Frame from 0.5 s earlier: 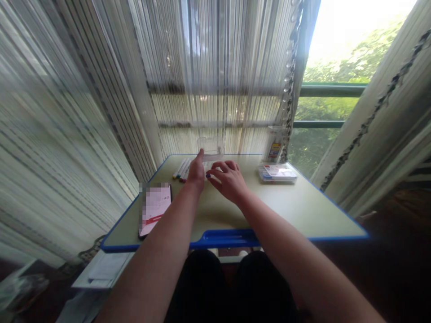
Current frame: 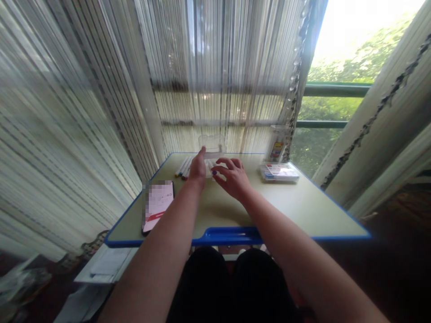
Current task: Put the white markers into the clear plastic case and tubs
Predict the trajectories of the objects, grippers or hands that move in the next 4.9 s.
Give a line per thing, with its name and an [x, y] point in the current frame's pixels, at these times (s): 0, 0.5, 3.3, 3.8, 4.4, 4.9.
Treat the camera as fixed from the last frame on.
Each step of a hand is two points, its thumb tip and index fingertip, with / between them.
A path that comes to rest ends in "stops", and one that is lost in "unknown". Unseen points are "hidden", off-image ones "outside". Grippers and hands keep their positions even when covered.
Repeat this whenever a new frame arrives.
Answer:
clear plastic case with hinged lid: hidden hidden hidden [221, 161] [230, 158] [233, 164]
white marker with purple cap: [215, 170] [221, 171] [220, 171] [225, 172] [232, 170] [233, 172]
right hand: [215, 176]/[211, 172] [217, 173]/[214, 164] [220, 174]/[217, 169] [230, 158]/[234, 147] [241, 153]/[235, 152] [241, 154]/[235, 156]

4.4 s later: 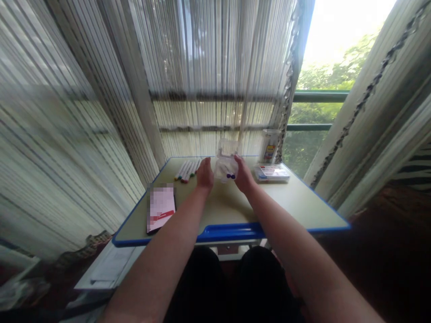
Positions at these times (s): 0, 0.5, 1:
left hand: [207, 160]/[212, 158] [210, 179]/[212, 180] [207, 175]/[208, 176]

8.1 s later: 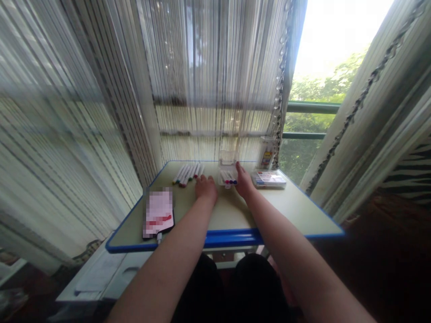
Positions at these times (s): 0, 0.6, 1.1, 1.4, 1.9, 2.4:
white marker with teal cap: [201, 170] [203, 173] [213, 167] [217, 174] [223, 184] [225, 180]
left hand: [210, 183]/[210, 181] [206, 184]/[205, 183] [211, 175]/[209, 169] [215, 177]/[216, 177] stops

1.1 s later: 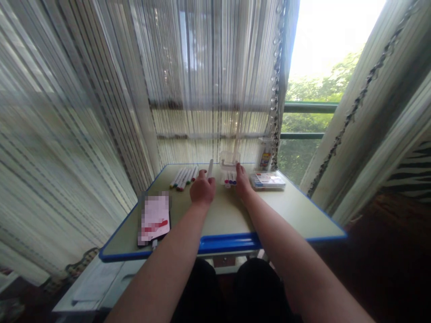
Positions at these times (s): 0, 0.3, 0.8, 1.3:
white marker with teal cap: [210, 170] [214, 176] [220, 186] [222, 183]
left hand: [209, 178]/[207, 171] [212, 180]/[213, 180] stops

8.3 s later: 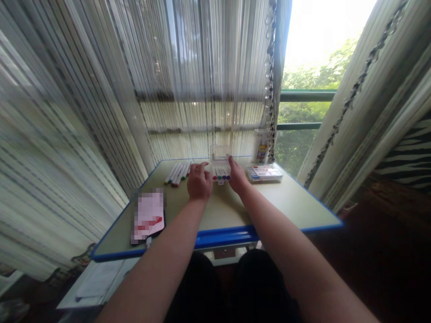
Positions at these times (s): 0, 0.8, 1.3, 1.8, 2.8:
clear plastic case with hinged lid: hidden [220, 166] [220, 167] [219, 167] [231, 162]
white marker with purple cap: hidden [222, 175] [223, 176] [222, 175] [231, 169]
white marker with pink cap: hidden [215, 175] [215, 176] [214, 176] [223, 168]
white marker with teal cap: hidden [219, 175] [219, 176] [218, 176] [227, 169]
white marker with colored cap: hidden [189, 168] [189, 168] [203, 170] [214, 173]
left hand: [207, 172]/[209, 164] [204, 179]/[198, 173] [202, 177]/[198, 175] [206, 179]/[205, 174] [208, 177]/[208, 174]

